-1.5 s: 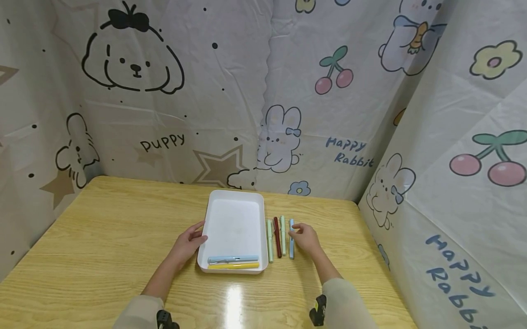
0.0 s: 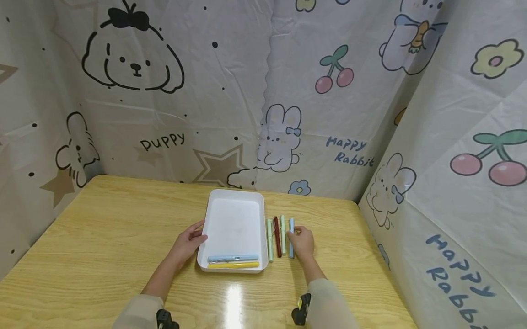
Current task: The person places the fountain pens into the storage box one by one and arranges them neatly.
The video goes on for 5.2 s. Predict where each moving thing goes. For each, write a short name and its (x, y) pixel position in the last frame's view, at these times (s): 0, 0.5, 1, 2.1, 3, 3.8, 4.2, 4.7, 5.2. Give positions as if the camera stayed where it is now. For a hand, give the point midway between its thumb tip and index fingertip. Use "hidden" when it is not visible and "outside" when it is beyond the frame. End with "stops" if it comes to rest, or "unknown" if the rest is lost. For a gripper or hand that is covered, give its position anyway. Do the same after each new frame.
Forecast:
light blue fountain pen: (291, 238) (293, 232) (295, 232) (292, 230) (283, 224) (279, 227) (276, 229) (270, 230) (264, 231)
right hand: (290, 229) (291, 231) (294, 231) (291, 229) (283, 223) (277, 226) (274, 228) (269, 228) (263, 229)

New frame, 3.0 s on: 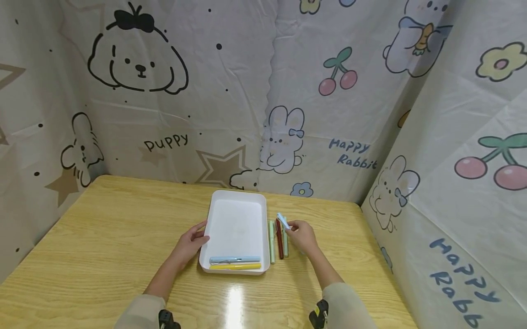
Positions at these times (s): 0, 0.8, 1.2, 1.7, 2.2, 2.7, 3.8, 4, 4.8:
light blue fountain pen: (287, 226) (281, 228) (277, 229) (272, 230) (266, 230) (261, 230) (251, 234) (248, 236) (243, 239)
right hand: (285, 225) (279, 227) (276, 229) (271, 229) (265, 230) (261, 230) (251, 233) (249, 235) (243, 239)

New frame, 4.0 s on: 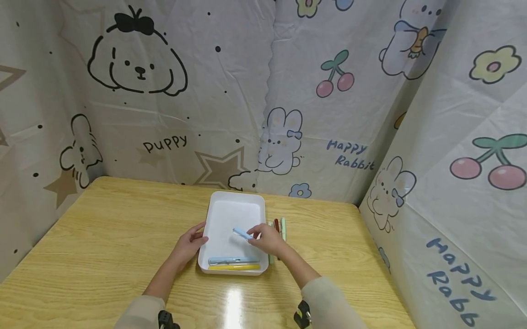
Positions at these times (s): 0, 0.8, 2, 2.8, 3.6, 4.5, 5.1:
light blue fountain pen: (247, 237) (241, 240) (233, 246) (231, 249) stops
right hand: (247, 236) (242, 240) (234, 244) (232, 247) (230, 249) unknown

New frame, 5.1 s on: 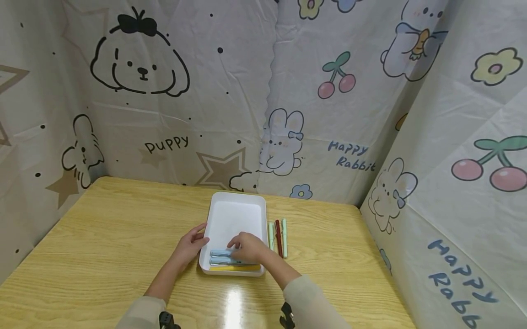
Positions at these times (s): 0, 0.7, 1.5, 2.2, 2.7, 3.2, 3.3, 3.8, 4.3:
right hand: (231, 249) (238, 238) (252, 228) (266, 224) (276, 225) (283, 225) stops

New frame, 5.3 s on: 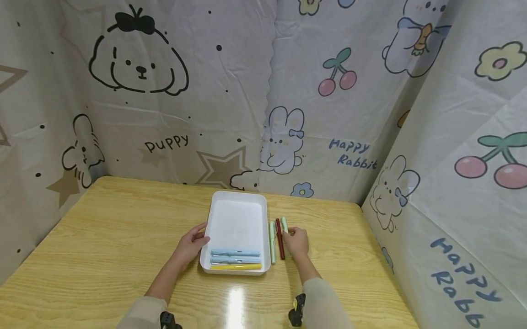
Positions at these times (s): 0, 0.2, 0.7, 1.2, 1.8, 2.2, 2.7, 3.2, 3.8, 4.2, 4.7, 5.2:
pale green fountain pen: (287, 231) (287, 231) (286, 230) (288, 228) (285, 225) (284, 224) (278, 225) (272, 225) (267, 225) (264, 225) (260, 226) (256, 226)
right hand: (285, 229) (285, 230) (286, 230) (288, 228) (286, 225) (284, 224) (279, 223) (274, 223) (269, 223) (267, 224) (263, 224) (258, 224)

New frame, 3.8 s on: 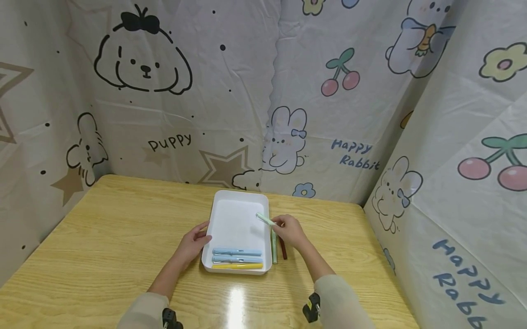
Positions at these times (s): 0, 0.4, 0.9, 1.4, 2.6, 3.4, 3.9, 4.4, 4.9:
pale green fountain pen: (270, 223) (267, 223) (263, 224) (259, 225) (251, 228) (243, 230) (239, 234) (237, 236) (237, 238)
right hand: (271, 222) (268, 223) (264, 224) (260, 224) (252, 227) (244, 230) (240, 233) (238, 235) (237, 236)

